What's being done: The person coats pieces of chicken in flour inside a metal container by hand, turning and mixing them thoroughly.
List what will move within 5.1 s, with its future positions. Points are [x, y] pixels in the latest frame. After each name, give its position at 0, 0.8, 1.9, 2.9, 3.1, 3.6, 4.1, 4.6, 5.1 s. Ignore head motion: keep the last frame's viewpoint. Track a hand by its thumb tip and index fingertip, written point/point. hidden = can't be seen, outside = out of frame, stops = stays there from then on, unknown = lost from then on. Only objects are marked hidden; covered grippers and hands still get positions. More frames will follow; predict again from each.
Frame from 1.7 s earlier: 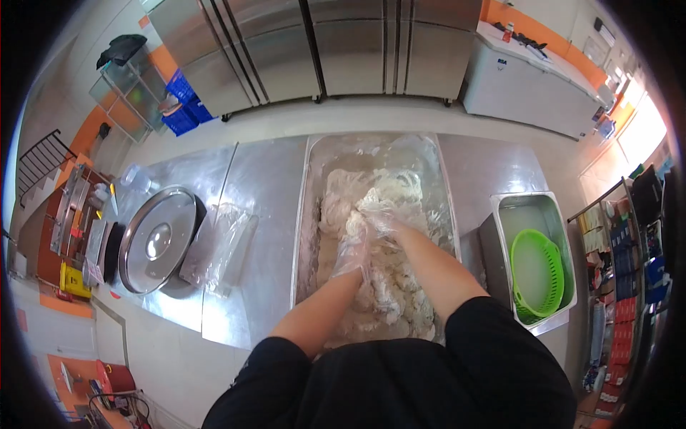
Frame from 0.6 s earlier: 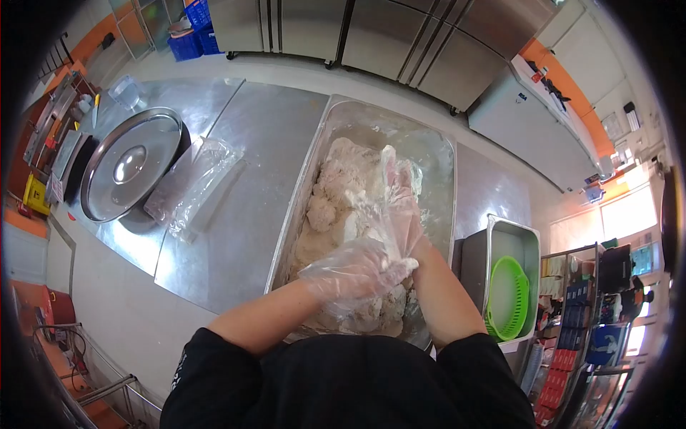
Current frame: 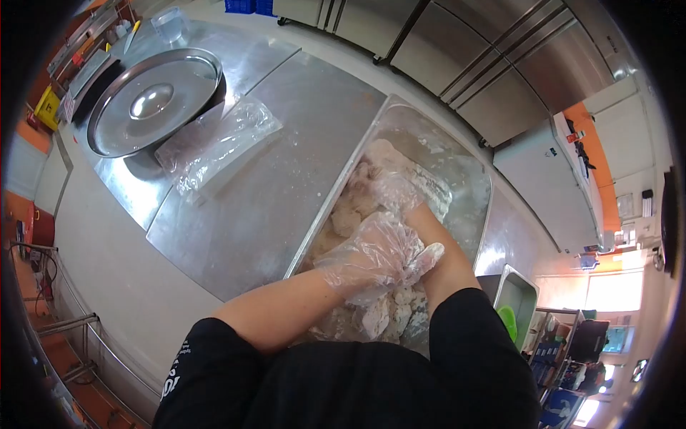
pile of flour-coated chicken pieces: [359, 214] [359, 214] [365, 264] [385, 243] [382, 259] [365, 262] [391, 252] [392, 255] [399, 242]
left hand: [425, 248]/[406, 241] [354, 296]/[337, 291] [356, 237]/[363, 251] [387, 247]/[391, 229] [363, 274]/[367, 254] [341, 330]/[330, 322] [380, 272]/[388, 257] [339, 326]/[322, 305] [368, 267]/[352, 255]
right hand: [366, 183]/[367, 178] [421, 221]/[425, 226] [412, 265]/[410, 259] [426, 253]/[424, 241] [438, 255]/[442, 241] [386, 335]/[384, 330] [409, 286]/[405, 277] [374, 339]/[375, 337] [375, 286]/[372, 280]

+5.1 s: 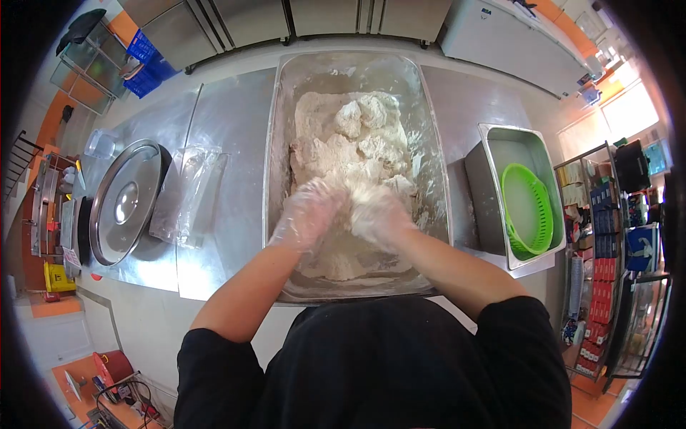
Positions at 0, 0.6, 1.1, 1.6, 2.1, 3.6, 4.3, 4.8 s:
pile of flour-coated chicken pieces: [354, 166] [351, 153] [357, 145] [359, 150] [349, 140] [342, 127] [353, 160] [358, 167]
left hand: [337, 203]/[320, 203] [348, 181]/[338, 185] [328, 175]/[307, 168] [349, 184]/[353, 195] [335, 167]/[328, 162] [326, 164]/[329, 150] [310, 189]/[312, 174] [351, 245]/[349, 241]
right hand: [358, 216]/[354, 212] [358, 180]/[352, 180] [394, 154]/[390, 145] [359, 183]/[353, 183] [363, 141]/[356, 131] [369, 157]/[363, 136] [403, 193]/[399, 173] [365, 244]/[361, 239]

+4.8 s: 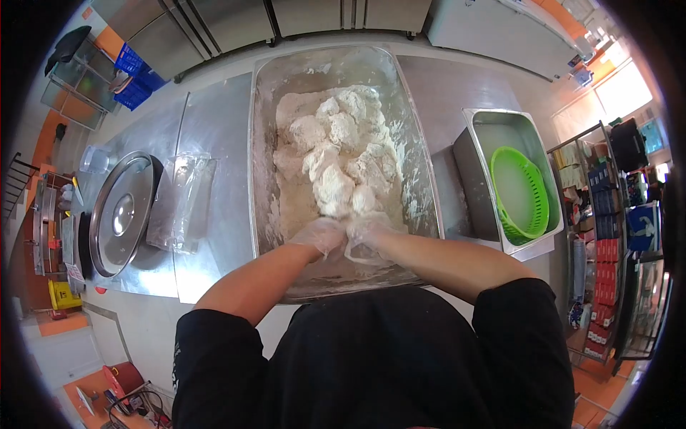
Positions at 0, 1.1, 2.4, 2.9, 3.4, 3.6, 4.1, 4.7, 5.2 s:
pile of flour-coated chicken pieces: [341, 161] [342, 175] [331, 145] [342, 171] [334, 152] [331, 156] [340, 173] [336, 157] [342, 158]
left hand: [339, 239]/[337, 236] [326, 199]/[326, 191] [301, 166]/[319, 175] [318, 201]/[320, 204] [326, 182]/[327, 189] [312, 194]/[305, 180] [349, 229]/[345, 232] [333, 206]/[311, 199] [335, 197]/[333, 207]
right hand: [353, 237]/[349, 233] [361, 171]/[352, 164] [310, 184]/[314, 183] [369, 177]/[365, 176] [325, 186]/[332, 186] [342, 173]/[347, 165] [360, 244]/[354, 236] [399, 209]/[395, 197] [337, 234]/[332, 233]

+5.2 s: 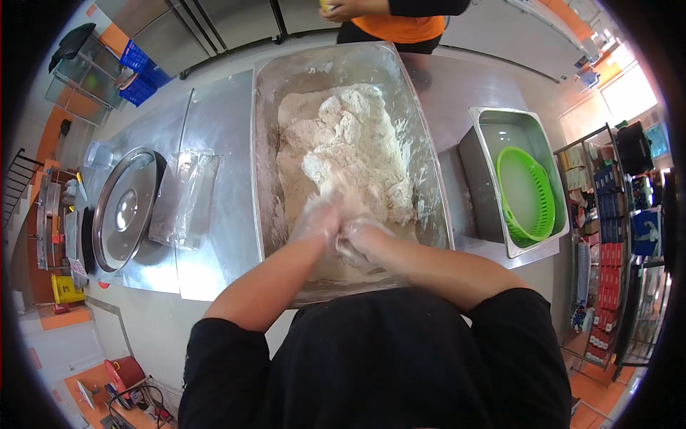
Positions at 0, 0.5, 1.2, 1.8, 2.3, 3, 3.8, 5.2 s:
pile of flour-coated chicken pieces: [345, 156] [340, 146] [343, 123] [344, 153] [343, 116] [324, 131] [324, 153] [325, 159]
left hand: [337, 195]/[335, 205] [335, 194]/[337, 204] [335, 150]/[324, 154] [376, 214]/[377, 216] [340, 137]/[326, 126] [350, 239]/[339, 235] [329, 228]/[318, 230] [365, 267]/[348, 258]
right hand: [339, 233]/[334, 231] [348, 201]/[349, 197] [373, 154]/[362, 138] [381, 235]/[380, 227] [375, 142]/[375, 129] [301, 172]/[302, 130] [352, 278]/[357, 266] [337, 221]/[326, 187]

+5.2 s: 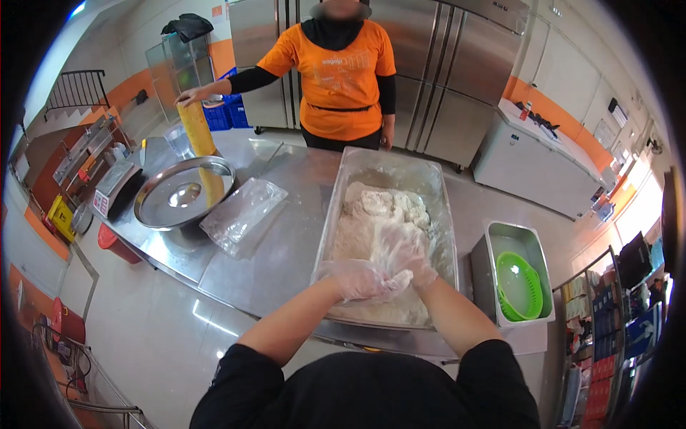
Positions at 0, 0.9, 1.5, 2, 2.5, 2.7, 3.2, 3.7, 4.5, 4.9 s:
left hand: [402, 276]/[385, 281] [364, 238]/[351, 240] [364, 243]/[359, 240] [367, 247]/[362, 237] [373, 228]/[362, 232] [365, 229]/[354, 226] [354, 215]/[352, 222] [368, 230]/[353, 224] [364, 233]/[362, 220] [364, 234]/[358, 234]
right hand: [379, 263]/[378, 240] [380, 265]/[378, 254] [365, 295]/[364, 293] [383, 263]/[377, 262] [387, 249]/[381, 235] [383, 249]/[381, 241] [406, 289]/[404, 279] [371, 299]/[368, 296] [371, 273]/[367, 265] [364, 287]/[356, 279]

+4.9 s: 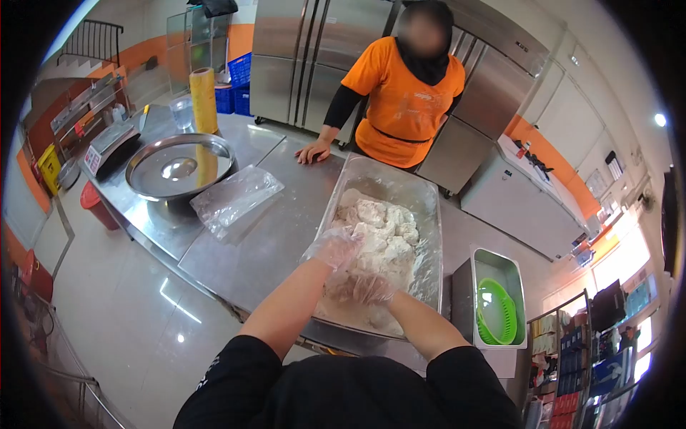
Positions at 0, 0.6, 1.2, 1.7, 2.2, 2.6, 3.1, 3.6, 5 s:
left hand: [360, 239]/[352, 238] [355, 226]/[353, 224] [360, 225]/[349, 223] [358, 225]/[347, 223] [367, 225]/[352, 225] [362, 222]/[350, 229] [352, 232]/[353, 223] [356, 228]/[352, 226] [357, 224]/[348, 221]
right hand: [349, 292]/[342, 282] [334, 297]/[320, 285] [324, 314]/[314, 301] [335, 299]/[333, 285] [334, 299]/[332, 296] [362, 320]/[362, 320] [317, 305]/[309, 298] [335, 310]/[332, 299] [349, 276]/[347, 271]

